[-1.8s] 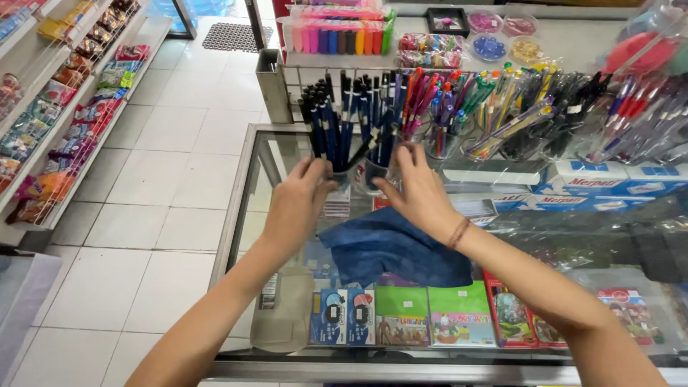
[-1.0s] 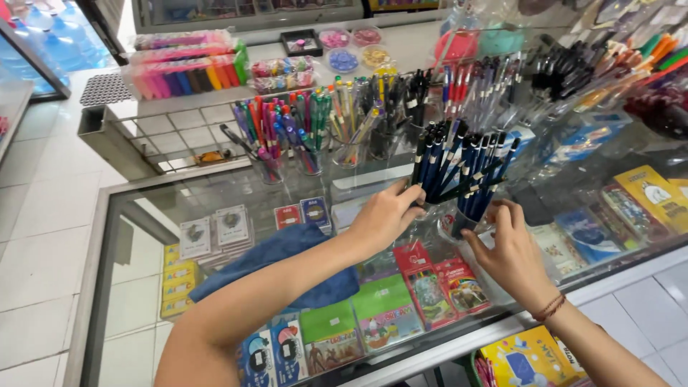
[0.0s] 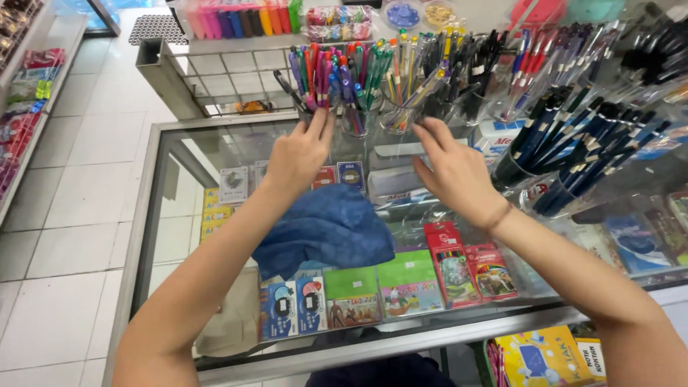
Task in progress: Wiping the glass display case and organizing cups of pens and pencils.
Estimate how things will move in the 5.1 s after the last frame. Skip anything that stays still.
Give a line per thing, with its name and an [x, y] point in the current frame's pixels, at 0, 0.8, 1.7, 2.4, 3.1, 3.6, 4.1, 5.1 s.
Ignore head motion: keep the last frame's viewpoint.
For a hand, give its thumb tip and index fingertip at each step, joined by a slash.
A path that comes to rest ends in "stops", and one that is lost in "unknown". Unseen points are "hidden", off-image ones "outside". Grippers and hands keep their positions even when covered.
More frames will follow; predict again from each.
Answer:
cup of pink and red pens: [310, 86] [293, 129] [525, 213] [553, 221] [547, 220] stops
cup of yellow and clear pens: [406, 88] [410, 114] [626, 249] [663, 226] [648, 233] stops
cup of green and blue pens: [356, 91] [356, 91] [356, 91] [356, 91] [368, 112] [464, 246] [545, 279] hidden
left hand: [316, 143]/[327, 113] [295, 169]/[294, 159] [471, 239]/[491, 226] [495, 230]/[515, 212] [353, 148]/[359, 137] [419, 289]/[434, 261] [387, 282]/[424, 258] [306, 276]/[315, 240]
right hand: [414, 160]/[417, 126] [395, 151]/[403, 147] [544, 263]/[555, 261] [583, 266]/[601, 265] [569, 269]/[577, 268] [449, 288]/[455, 265] [519, 318]/[525, 310] unknown

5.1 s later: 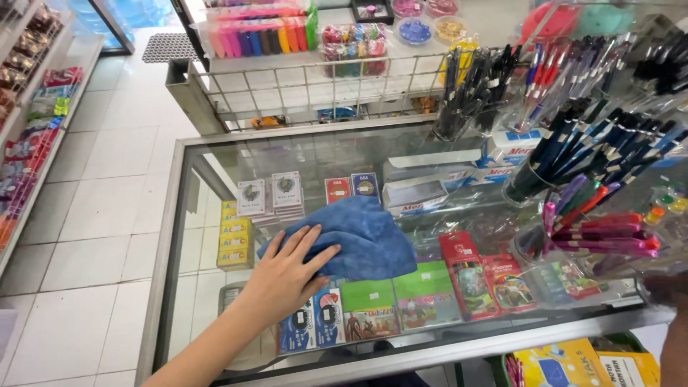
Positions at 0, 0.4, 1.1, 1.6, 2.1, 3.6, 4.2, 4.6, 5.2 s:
blue cloth: [349, 239] [349, 239] [331, 241] [324, 311] [303, 284] [257, 147] [215, 149] [212, 138] [196, 217]
left hand: [327, 281]/[336, 246] [328, 280]/[338, 247] [310, 261]/[310, 248] [316, 271]/[324, 271] [298, 327]/[306, 281] [263, 170]/[273, 159] [226, 176]/[216, 150] [217, 157]/[213, 136] [191, 269]/[191, 244]

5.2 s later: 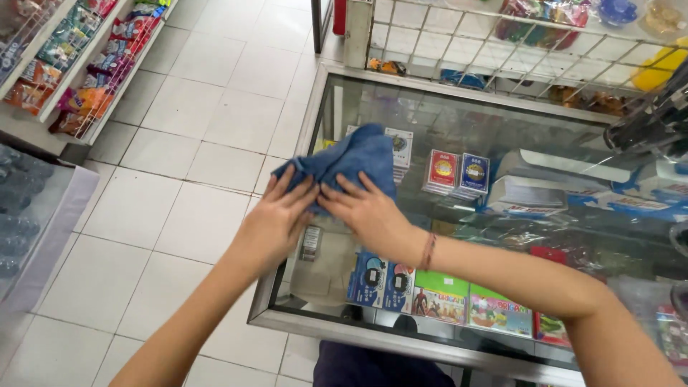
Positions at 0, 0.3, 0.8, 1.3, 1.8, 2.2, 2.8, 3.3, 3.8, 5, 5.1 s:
blue cloth: [344, 167] [361, 287] [382, 158] [416, 83] [532, 95] [564, 113] [553, 356] [588, 374] [402, 339] [350, 72] [352, 71]
left hand: [312, 216]/[316, 189] [328, 353]/[328, 312] [369, 192]/[372, 159] [403, 105]/[408, 80] [527, 128]/[536, 101] [541, 143]/[552, 129] outside outside outside/[388, 367] [328, 96]/[337, 75] [327, 92]/[336, 76]
right hand: [352, 222]/[323, 199] [371, 349]/[339, 328] [393, 207]/[378, 180] [422, 117]/[414, 97] [555, 124]/[543, 113] [577, 151]/[567, 138] outside outside outside/[397, 376] [351, 95]/[343, 73] [352, 94]/[346, 74]

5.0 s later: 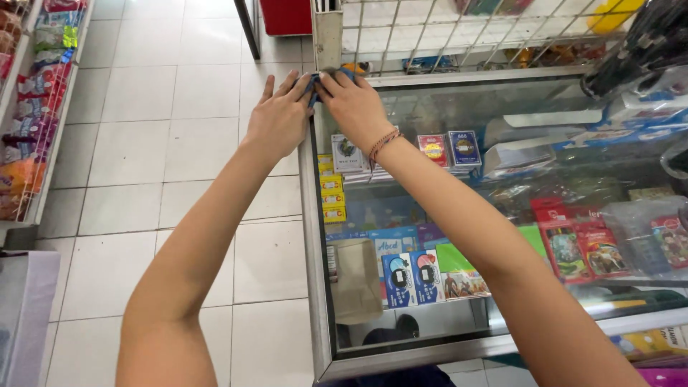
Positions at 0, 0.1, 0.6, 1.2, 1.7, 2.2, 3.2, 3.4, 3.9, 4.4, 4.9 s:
blue cloth: [326, 82] [327, 81] [385, 233] [508, 101] [529, 60] [572, 202] [359, 347] [361, 350] [500, 326] outside [675, 284]
left hand: [309, 113]/[311, 88] [307, 108]/[311, 89] [367, 300]/[377, 272] [486, 141]/[495, 117] [514, 88]/[523, 70] [533, 234]/[545, 222] outside/[312, 385] [320, 382]/[335, 367] [471, 356]/[488, 335] outside [648, 356]/[676, 328]
right hand: [333, 106]/[318, 85] [332, 104]/[321, 84] [420, 277]/[401, 267] [539, 136]/[511, 114] [547, 87]/[536, 71] [602, 246]/[581, 219] outside/[348, 378] [399, 379]/[383, 367] [548, 345]/[532, 339] outside [640, 316]/[635, 302]

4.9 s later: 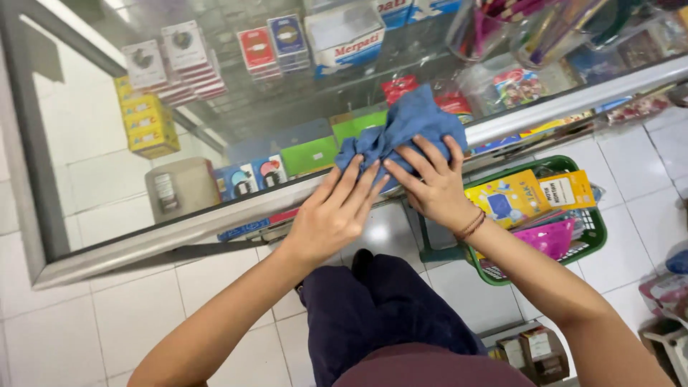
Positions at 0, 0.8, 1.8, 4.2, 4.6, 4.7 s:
blue cloth: [403, 134] [48, 254] outside hidden hidden hidden
red striped cloth: hidden hidden hidden hidden [537, 100] [460, 117]
left hand: [360, 205]/[376, 172] [7, 322]/[15, 307] [313, 210]/[312, 176] [376, 173]/[364, 142] [401, 197]/[385, 116] [318, 189]/[318, 120]
right hand: [408, 179]/[389, 164] [48, 310]/outside outside unknown

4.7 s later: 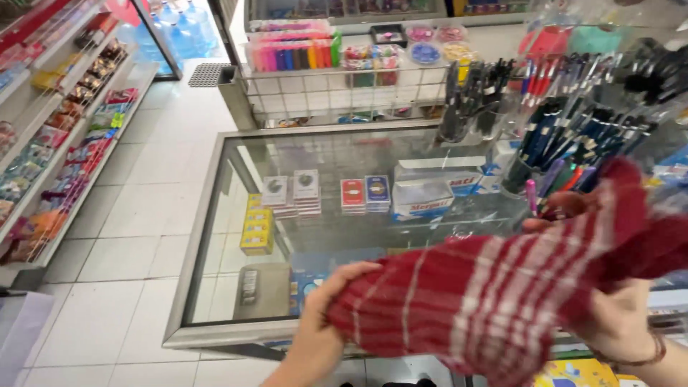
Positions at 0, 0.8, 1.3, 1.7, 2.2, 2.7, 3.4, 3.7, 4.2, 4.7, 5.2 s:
red striped cloth: [495, 296] [328, 239] [317, 155] [310, 143] [252, 153] [241, 197] [321, 264] [367, 184] [378, 146] [386, 202] [405, 308]
left hand: [366, 325]/[379, 268] [320, 261]/[326, 227] [306, 163]/[317, 142] [295, 144]/[308, 126] [231, 155]/[246, 136] [221, 216]/[232, 190] [303, 288]/[316, 247] [356, 195]/[364, 165] [369, 151]/[379, 129] [379, 219]/[389, 185] [402, 336]/[409, 296]
right hand: [571, 261]/[608, 190] [350, 257]/[335, 224] [328, 165]/[323, 141] [317, 146]/[315, 125] [259, 158]/[258, 135] [254, 210]/[243, 183] [346, 285]/[332, 250] [382, 194]/[373, 171] [390, 153]/[383, 132] [404, 214]/[395, 186] [433, 336]/[419, 295]

